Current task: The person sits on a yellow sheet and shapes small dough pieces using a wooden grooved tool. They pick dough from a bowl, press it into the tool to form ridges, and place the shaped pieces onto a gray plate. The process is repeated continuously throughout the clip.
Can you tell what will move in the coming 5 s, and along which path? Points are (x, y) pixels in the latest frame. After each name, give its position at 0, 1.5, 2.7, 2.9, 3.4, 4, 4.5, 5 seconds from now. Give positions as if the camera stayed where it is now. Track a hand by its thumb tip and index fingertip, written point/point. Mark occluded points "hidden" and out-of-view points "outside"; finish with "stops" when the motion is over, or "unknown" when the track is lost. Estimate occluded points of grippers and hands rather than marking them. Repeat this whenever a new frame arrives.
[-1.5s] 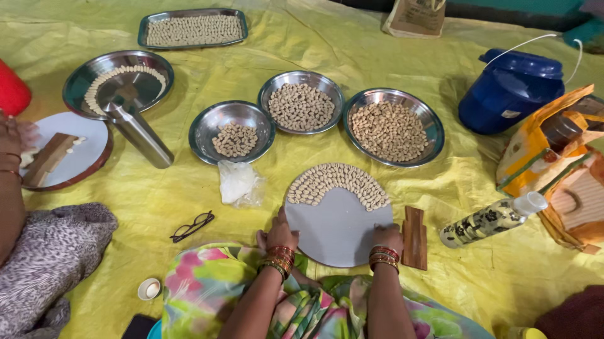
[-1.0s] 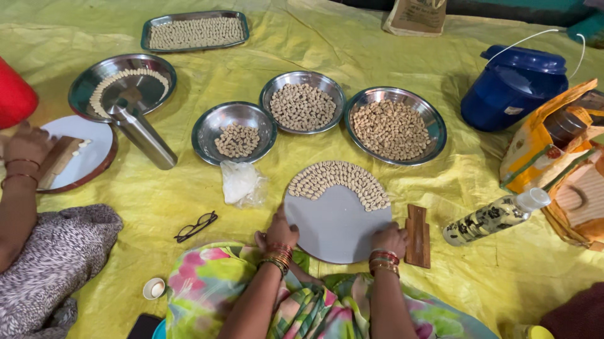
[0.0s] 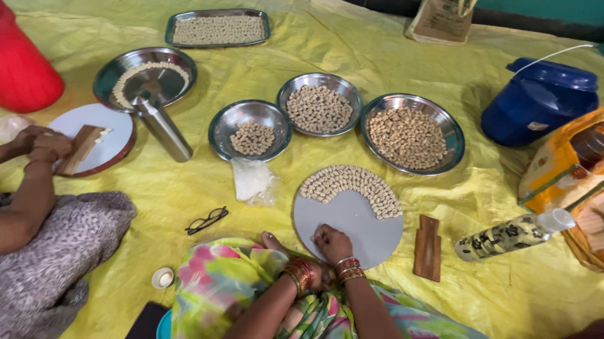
white dough lump: hidden hidden outside (139, 337) (248, 281) (350, 230) (341, 225) (332, 221)
left hand: (327, 288)/(323, 283) (317, 294)/(324, 284) (89, 329)/(77, 320) (106, 315)/(132, 301) (284, 322)/(274, 317) (342, 242)/(344, 224) (341, 243)/(344, 241) (328, 222)/(338, 219)
right hand: (312, 237)/(319, 237) (314, 232)/(320, 231) (312, 234)/(317, 233) (312, 235)/(317, 233) (311, 235)/(315, 234) (367, 220)/(368, 220) (344, 213)/(342, 223) (334, 217)/(332, 221)

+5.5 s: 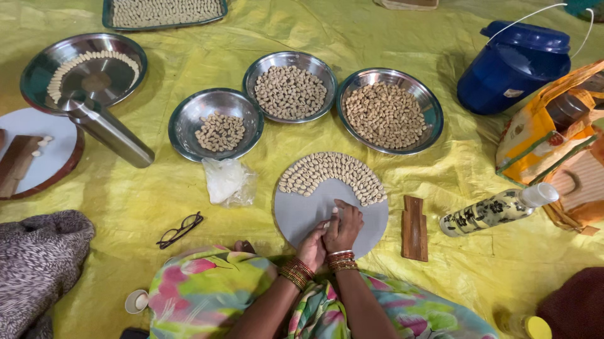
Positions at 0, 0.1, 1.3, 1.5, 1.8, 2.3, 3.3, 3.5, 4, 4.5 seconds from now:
white dough lump: (325, 226) (325, 226) (319, 218) (352, 209) (356, 216) hidden hidden hidden hidden (354, 220)
left hand: (324, 229)/(332, 218) (324, 232)/(333, 221) (313, 208)/(321, 207) (352, 197)/(352, 195) (350, 218)/(354, 218) (375, 222)/(360, 218) (371, 215)/(377, 219) (348, 205)/(368, 211) (371, 230)/(381, 228) (355, 222)/(363, 218)
right hand: (335, 211)/(336, 202) (337, 212)/(338, 202) (322, 211)/(317, 208) (320, 214)/(318, 213) (327, 213)/(324, 211) (373, 208)/(346, 203) (364, 229)/(363, 224) (362, 218)/(358, 219) (388, 221)/(388, 208) (369, 214)/(358, 210)

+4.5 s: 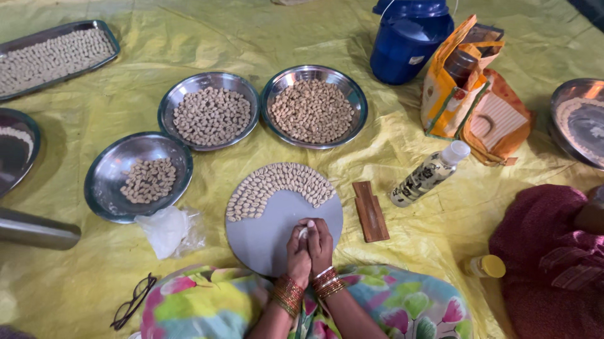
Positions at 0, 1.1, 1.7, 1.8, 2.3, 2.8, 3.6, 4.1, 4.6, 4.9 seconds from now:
grooved wooden tool: (370, 212) (370, 212) (370, 212) (370, 212) (370, 212) (370, 212) (370, 212) (364, 212) (365, 203) (308, 209)
white dough lump: (304, 233) (293, 240) (294, 256) (294, 256) (289, 247) (290, 251) (288, 249) (273, 256) (260, 249) (252, 244)
left hand: (306, 233)/(313, 227) (286, 232)/(299, 221) (302, 238)/(308, 248) (301, 236)/(307, 247) (290, 227)/(303, 238) (296, 229)/(305, 240) (296, 225)/(300, 229) (285, 229)/(289, 232) (281, 222)/(276, 241) (249, 213)/(261, 221)
right hand: (313, 225)/(303, 224) (306, 240)/(306, 232) (307, 243)/(301, 239) (305, 243)/(300, 240) (299, 247)/(291, 232) (301, 237)/(297, 231) (383, 171)/(382, 182) (358, 201)/(374, 204) (357, 204)/(374, 211) (312, 232)/(320, 224)

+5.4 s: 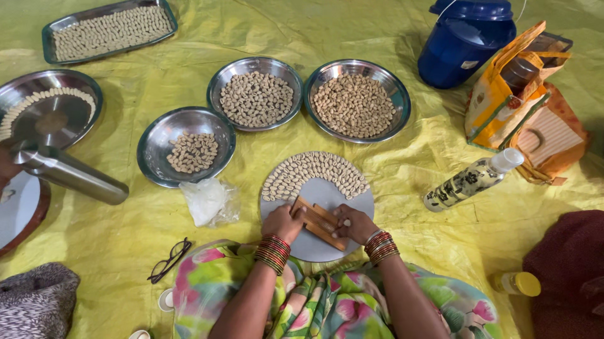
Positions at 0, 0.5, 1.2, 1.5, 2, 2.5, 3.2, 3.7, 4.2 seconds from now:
steel bowl: (186, 147) (186, 147) (186, 147) (186, 147) (186, 146) (195, 121) (310, 135) (296, 131) (280, 109)
small dough piece: (346, 222) (347, 221) (344, 214) (342, 211) (340, 205) stops
left hand: (304, 209)/(294, 213) (302, 229)/(289, 229) (316, 222)/(321, 193) (272, 149)/(255, 133) (173, 174)/(171, 180) (187, 159)/(181, 157) (285, 161)/(284, 159) (274, 161)/(273, 157) (256, 150)/(251, 152)
right hand: (334, 235)/(335, 215) (341, 228)/(337, 217) (340, 219)/(331, 198) (341, 217)/(328, 197) (343, 214)/(330, 202) (346, 196)/(341, 186) (288, 162)/(288, 132) (325, 127)/(321, 114) (335, 105)/(336, 112)

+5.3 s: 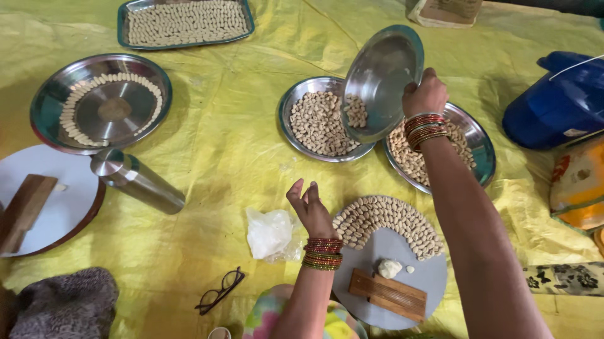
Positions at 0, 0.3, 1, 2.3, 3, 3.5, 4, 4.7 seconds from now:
steel bowl: (382, 84) (381, 76) (340, 80) (266, 173) stops
white dough lump: (389, 268) (389, 268) (389, 268) (385, 268) (394, 249) (398, 252) (397, 261) (388, 255)
small dough piece: (410, 269) (410, 269) (410, 269) hidden hidden hidden hidden (405, 245)
left hand: (314, 185)/(302, 180) (310, 187)/(299, 184) (279, 183)/(263, 181) (355, 203)/(347, 193) (366, 220)/(366, 218) (394, 229)/(406, 236) (398, 242)/(401, 254) (390, 241)/(387, 248)
right hand: (414, 85)/(425, 81) (410, 77)/(419, 71) (381, 92)/(390, 86) (387, 270)/(399, 259) (388, 253)/(387, 238) (400, 255)/(397, 239) (408, 253)/(403, 245) (406, 247)/(401, 241)

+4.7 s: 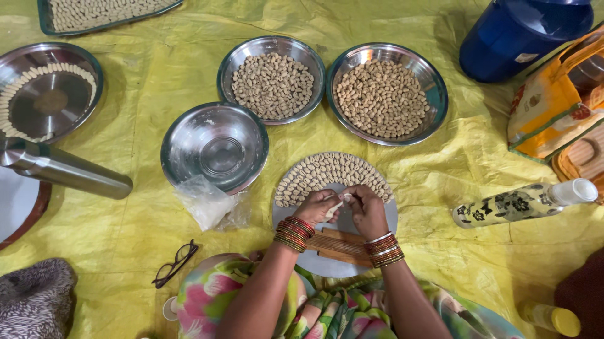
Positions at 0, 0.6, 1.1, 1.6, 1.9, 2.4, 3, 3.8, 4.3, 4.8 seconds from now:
white dough lump: (332, 210) (312, 216) hidden hidden hidden hidden (322, 254) (331, 261) (325, 257) (324, 255)
small dough piece: (347, 198) hidden hidden hidden hidden hidden hidden hidden (376, 222) (341, 234)
left hand: (342, 197)/(340, 205) (311, 191)/(321, 192) (297, 239)/(295, 230) (308, 228)/(299, 226) (317, 229)/(306, 230) (313, 229)/(301, 231) (325, 220)/(334, 224) (333, 224)/(339, 224) (328, 236)/(330, 218) (334, 226)/(334, 232)
right hand: (352, 200)/(345, 194) (391, 202)/(382, 197) (382, 244)/(383, 245) (372, 236)/(374, 238) (375, 228)/(374, 228) (372, 228)/(370, 227) (349, 233)/(345, 224) (336, 238)/(338, 230) (377, 220)/(376, 210) (347, 230)/(343, 221)

